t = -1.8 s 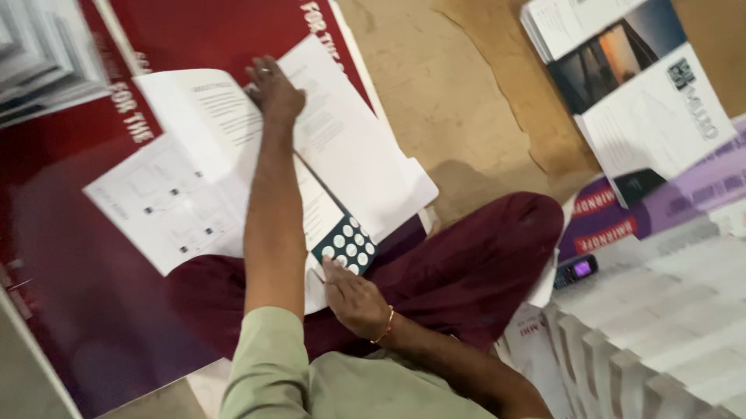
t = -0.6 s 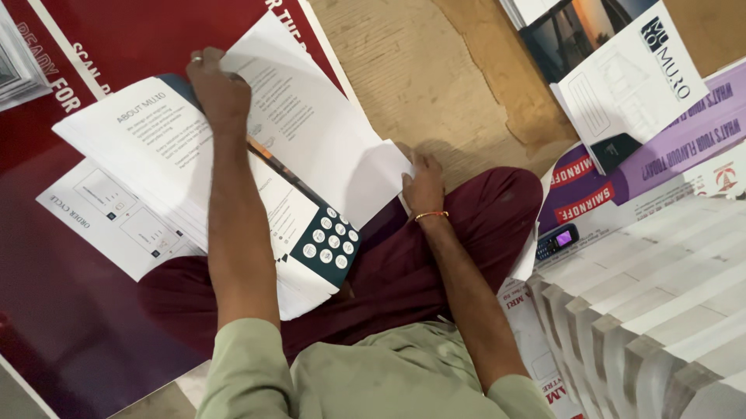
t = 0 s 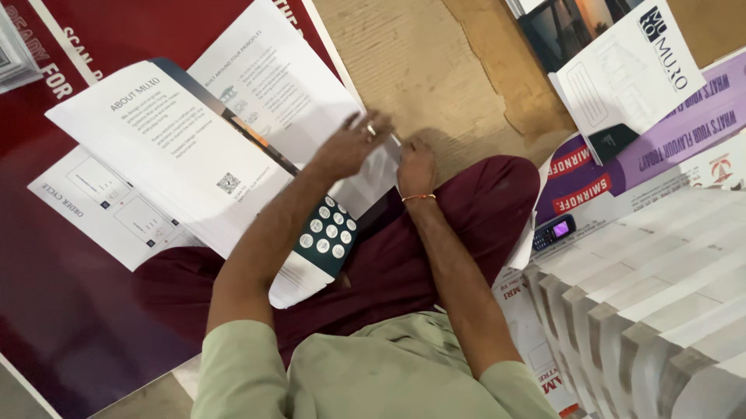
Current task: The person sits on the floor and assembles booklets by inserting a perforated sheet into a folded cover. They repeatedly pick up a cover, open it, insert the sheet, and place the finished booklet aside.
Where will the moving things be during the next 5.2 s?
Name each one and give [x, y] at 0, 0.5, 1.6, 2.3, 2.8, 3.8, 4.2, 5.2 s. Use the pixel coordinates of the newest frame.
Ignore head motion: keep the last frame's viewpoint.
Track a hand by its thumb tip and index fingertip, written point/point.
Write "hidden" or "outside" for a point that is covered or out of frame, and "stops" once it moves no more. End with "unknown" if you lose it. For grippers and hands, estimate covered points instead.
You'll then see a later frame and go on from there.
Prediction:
bundle of folded MURO covers: [196, 169] [196, 169] [196, 169] [196, 169] [196, 169] [211, 138] [213, 133] outside
left hand: [355, 145]/[388, 123] [366, 145]/[385, 132] [349, 137]/[370, 115] [353, 142]/[386, 124] [366, 144]/[381, 135] [281, 46]/[281, 21] [358, 95]/[369, 67] [376, 150]/[388, 139]
right hand: [406, 156]/[402, 146] [395, 159]/[398, 151] [417, 168]/[424, 159] [409, 160]/[406, 149] [401, 164]/[398, 160] [326, 225]/[327, 220] [302, 254]/[301, 243] [402, 165]/[403, 158]

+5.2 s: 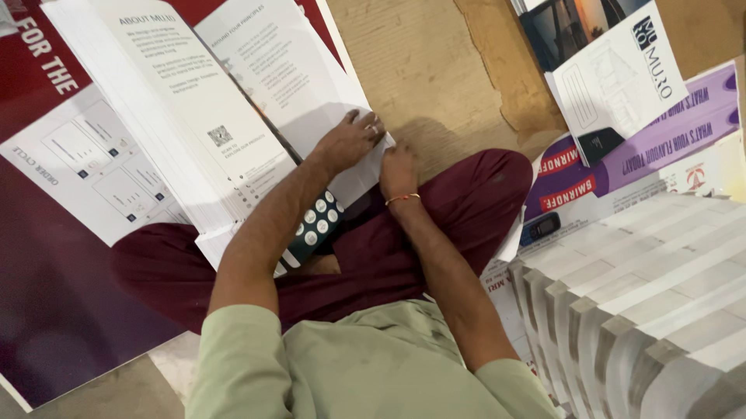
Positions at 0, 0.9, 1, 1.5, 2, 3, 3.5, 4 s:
stack of white die-cut cover sheets: [291, 105] [291, 105] [291, 105] [262, 140] [278, 128] [273, 47] [299, 80] [334, 138]
left hand: [367, 145]/[378, 135] [35, 137]/outside [44, 177]/outside [124, 205]/[109, 208] [136, 231]/[95, 225] [225, 47]/outside [204, 42]/[184, 1] [231, 89]/[184, 7]
right hand: [390, 162]/[391, 155] [419, 102]/[397, 121] [411, 102]/[393, 121] [374, 128]/[395, 115] [389, 121]/[392, 127] [381, 145]/[383, 136] [361, 157]/[364, 151] [361, 140]/[357, 129]

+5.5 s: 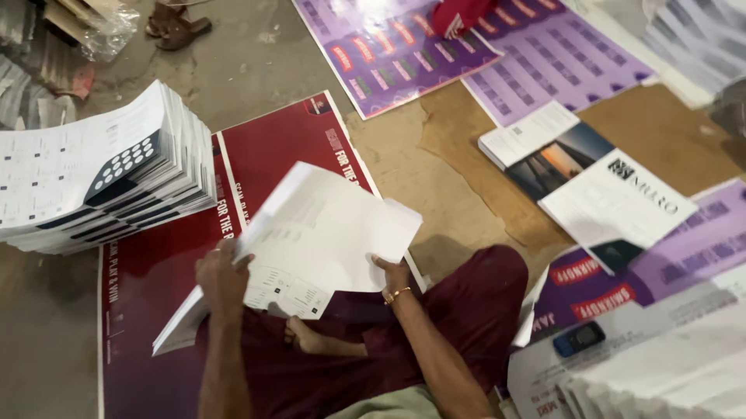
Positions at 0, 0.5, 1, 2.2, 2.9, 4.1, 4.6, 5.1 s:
stack of white die-cut cover sheets: [303, 244] [287, 172] [297, 182] [312, 187] [311, 214] [331, 273] stops
left hand: [255, 250]/[235, 241] [237, 208]/[216, 187] [237, 212]/[228, 199] [247, 223]/[240, 213] [246, 228]/[238, 211] [275, 316]/[269, 316] [274, 310]/[271, 312] [264, 312]/[263, 317]
right hand: [374, 256]/[386, 246] [390, 169]/[409, 152] [395, 183]/[414, 160] [354, 216]/[373, 194] [335, 263]/[352, 265] [355, 298]/[368, 303] [359, 301]/[377, 300] [368, 298]/[387, 296]

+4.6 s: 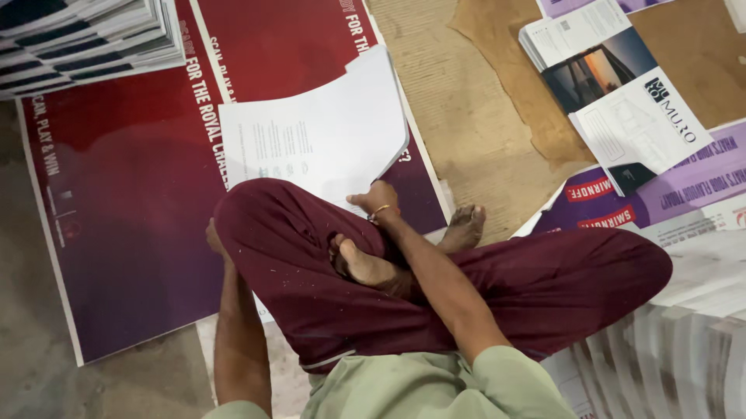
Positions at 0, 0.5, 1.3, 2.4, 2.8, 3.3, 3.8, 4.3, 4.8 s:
stack of white die-cut cover sheets: [309, 163] [313, 164] [308, 167] [306, 170] [308, 166] [294, 169] stops
MURO cover with dark dotted flap: hidden hidden hidden [314, 170] [317, 172] [312, 176] [310, 178] [309, 177] [297, 174]
left hand: [247, 210]/[243, 213] [235, 213]/[233, 219] [226, 219]/[233, 226] [323, 147]/[301, 110] [320, 136]/[301, 110] [329, 137]/[310, 110] [329, 137]/[308, 105] [345, 135]/[333, 97] [299, 103]/[296, 85]
right hand: [351, 200]/[367, 199] [359, 196]/[375, 193] [363, 195]/[382, 194] [427, 161]/[426, 162] [426, 157]/[424, 156] [402, 138]/[396, 143] [401, 144]/[401, 138] [399, 119]/[376, 124] [326, 141]/[340, 116]

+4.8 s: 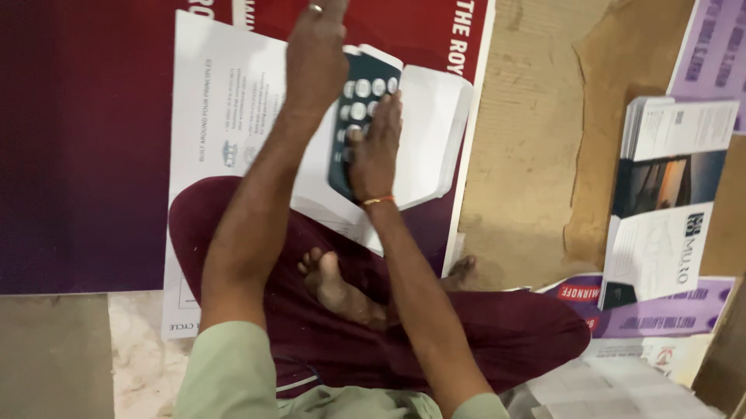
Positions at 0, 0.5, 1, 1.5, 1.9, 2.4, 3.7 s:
MURO cover with dark dotted flap: [291, 151] [286, 148] [290, 148] [287, 148] [277, 146] [277, 148] [304, 178]
left hand: [341, 40]/[351, 11] [364, 47]/[345, 8] [401, 114]/[392, 80] [361, 100]/[365, 81] [325, 81]/[314, 42] [341, 96]/[320, 43] unknown
right hand: [353, 129]/[388, 97] [391, 151]/[399, 117] [385, 166]/[401, 130] [416, 160]/[444, 142] [365, 131]/[376, 95] [360, 153]/[370, 116] [353, 247]/[360, 212]

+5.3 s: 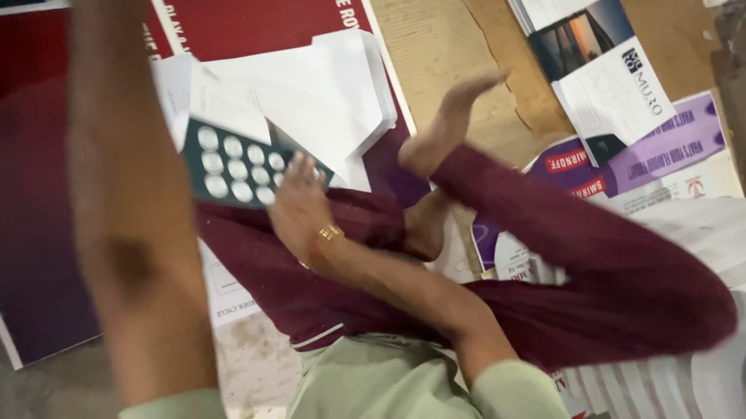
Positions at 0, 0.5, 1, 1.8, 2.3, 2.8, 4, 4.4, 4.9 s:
MURO cover with dark dotted flap: [204, 145] [219, 211] [213, 177] [191, 154] [191, 154] [191, 154] [206, 233] [210, 222] [204, 217]
MURO cover with dark dotted flap: hidden [298, 119] [274, 146] [277, 140] [279, 127] [275, 122] [223, 223] [211, 227] [209, 218]
right hand: [287, 202]/[292, 172] [327, 284]/[306, 253] [329, 272]/[310, 236] [384, 113]/[383, 106] [365, 57]/[338, 56] [285, 92]/[301, 51] [333, 251]/[301, 236] [336, 254]/[309, 232] [383, 144]/[385, 126]

